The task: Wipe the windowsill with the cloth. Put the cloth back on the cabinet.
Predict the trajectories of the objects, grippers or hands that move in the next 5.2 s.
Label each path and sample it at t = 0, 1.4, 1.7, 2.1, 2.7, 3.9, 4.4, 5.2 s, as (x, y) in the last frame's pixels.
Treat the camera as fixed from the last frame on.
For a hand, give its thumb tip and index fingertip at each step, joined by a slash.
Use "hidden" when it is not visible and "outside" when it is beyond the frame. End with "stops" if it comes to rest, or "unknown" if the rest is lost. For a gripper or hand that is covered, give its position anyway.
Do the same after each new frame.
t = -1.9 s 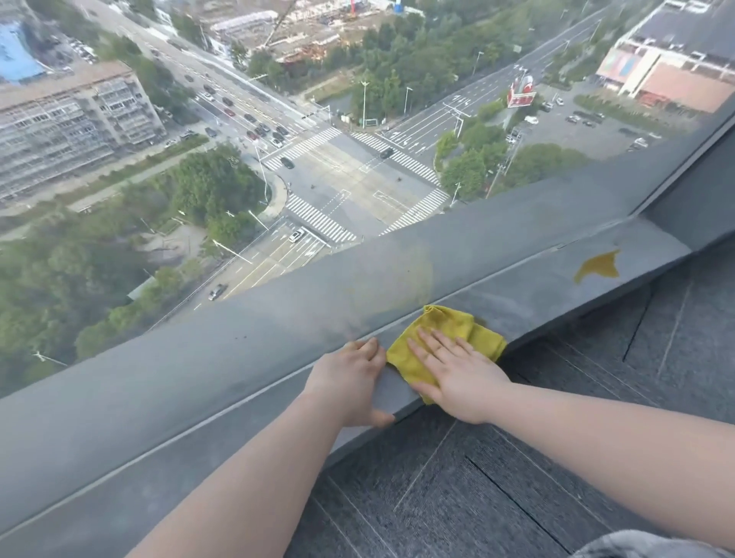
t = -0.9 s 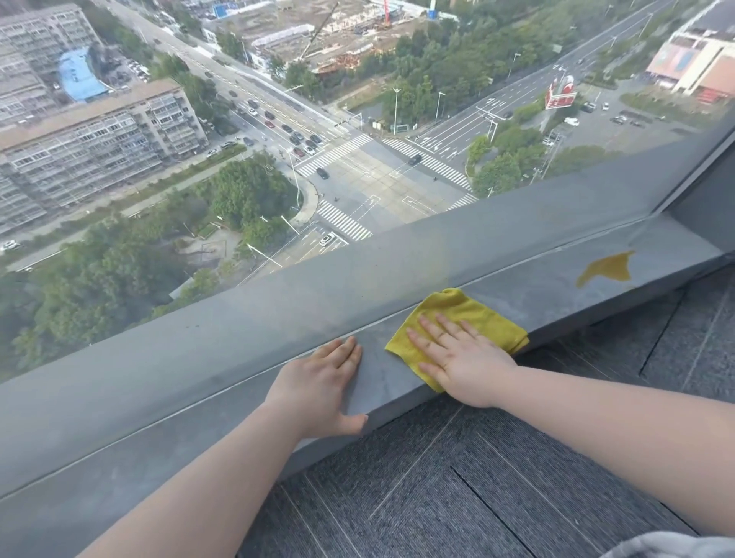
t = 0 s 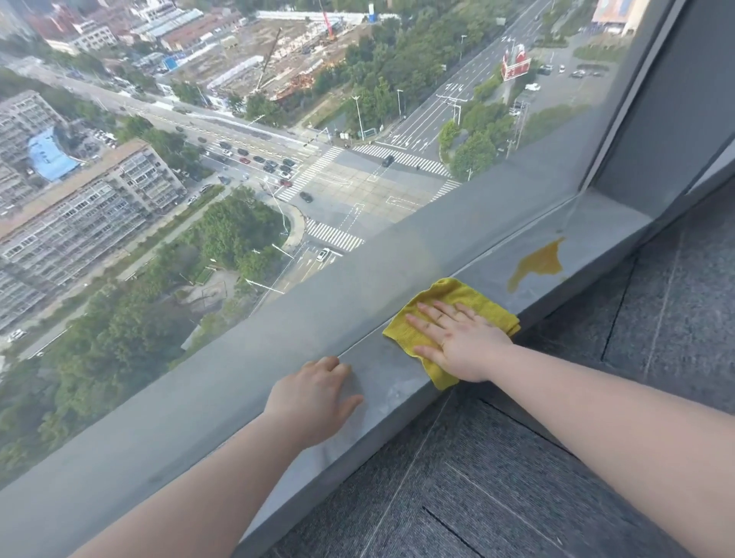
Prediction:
yellow cloth: (450, 327) (523, 277) (556, 254) (590, 229) (632, 237) hidden hidden hidden
left hand: (364, 390)/(348, 369) (478, 341)/(443, 302) (499, 301)/(476, 294) (533, 276)/(514, 265) (538, 259)/(518, 252) unknown
right hand: (415, 343)/(407, 309) (490, 285)/(492, 256) (522, 253)/(528, 229) (557, 220)/(563, 202) (638, 246)/(632, 229) unknown

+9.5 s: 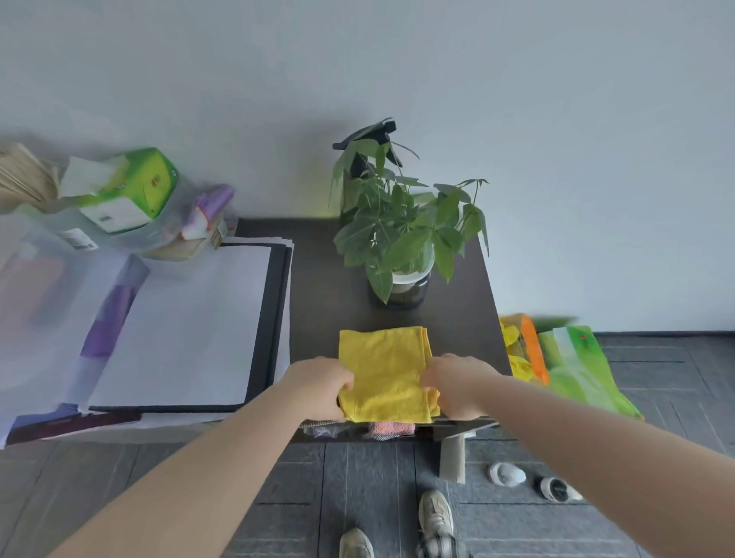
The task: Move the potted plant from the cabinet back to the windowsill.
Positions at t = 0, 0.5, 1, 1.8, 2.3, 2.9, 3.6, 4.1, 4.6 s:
potted green plant: (404, 242) (404, 242) (405, 245) (428, 207) (607, 193) hidden hidden hidden hidden
left hand: (345, 411)/(352, 385) (368, 327)/(362, 285) (389, 296)/(381, 276) (405, 279)/(393, 255) (545, 285)/(538, 266) outside unknown
right hand: (452, 391)/(421, 386) (441, 325)/(436, 306) (412, 303)/(423, 266) (422, 288)/(434, 270) (563, 300)/(576, 280) outside unknown

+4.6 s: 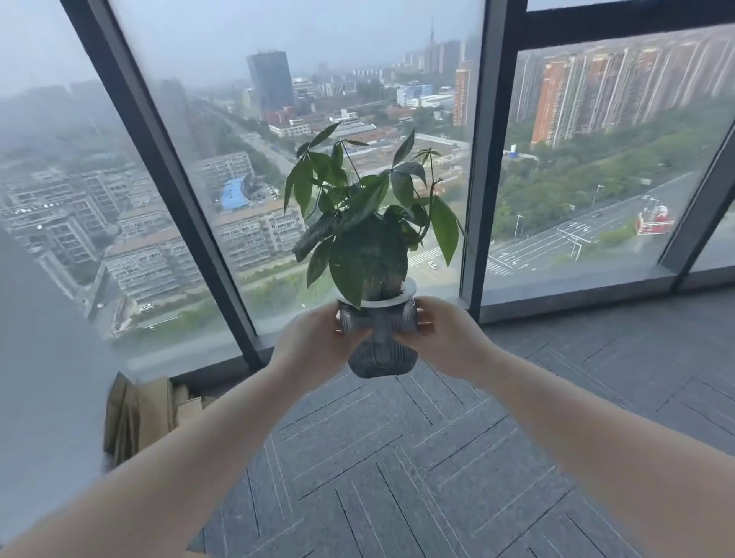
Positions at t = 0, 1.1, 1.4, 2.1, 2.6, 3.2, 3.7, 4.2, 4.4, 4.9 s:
potted green plant: (374, 265) (402, 167) (404, 170) (400, 238) (399, 276) (402, 286) stops
left hand: (373, 323)/(356, 318) (399, 196)/(392, 197) (402, 198)/(397, 199) (398, 261)/(396, 259) (399, 295)/(397, 292) (399, 304)/(399, 304) (399, 307)/(398, 302) (396, 311)/(392, 305) (397, 305)/(396, 305) (384, 252)/(383, 255)
right hand: (391, 332)/(394, 319) (407, 196)/(410, 193) (409, 199)/(410, 196) (406, 262)/(407, 257) (406, 296)/(406, 289) (409, 306)/(410, 296) (409, 310)/(412, 310) (418, 311)/(419, 311) (417, 301)/(418, 301) (411, 246)/(412, 250)

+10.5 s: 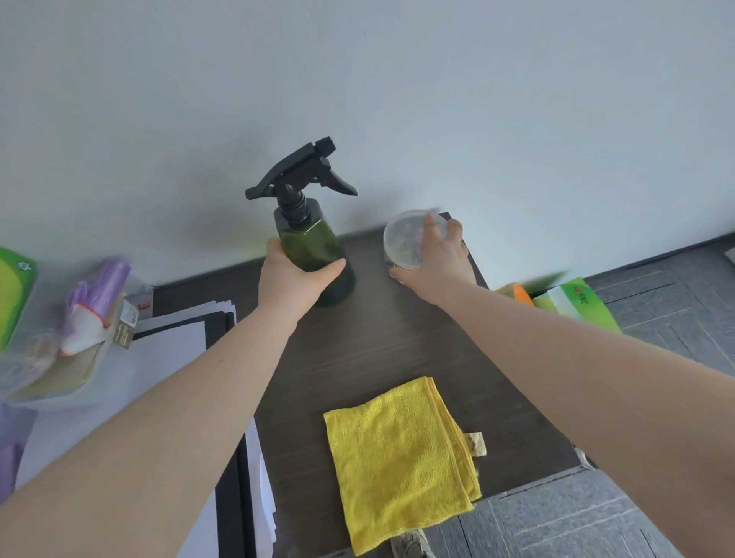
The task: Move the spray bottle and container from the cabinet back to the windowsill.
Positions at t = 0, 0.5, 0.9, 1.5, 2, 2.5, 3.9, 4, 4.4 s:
green spray bottle: (308, 236) (427, 247) (731, 231) outside outside hidden hidden hidden hidden
small round plastic container: (415, 244) (526, 256) outside outside outside hidden hidden hidden hidden
left hand: (343, 258)/(298, 238) (463, 283)/(415, 242) outside/(697, 210) outside outside unknown
right hand: (394, 270)/(429, 215) (511, 277)/(542, 232) outside outside outside unknown

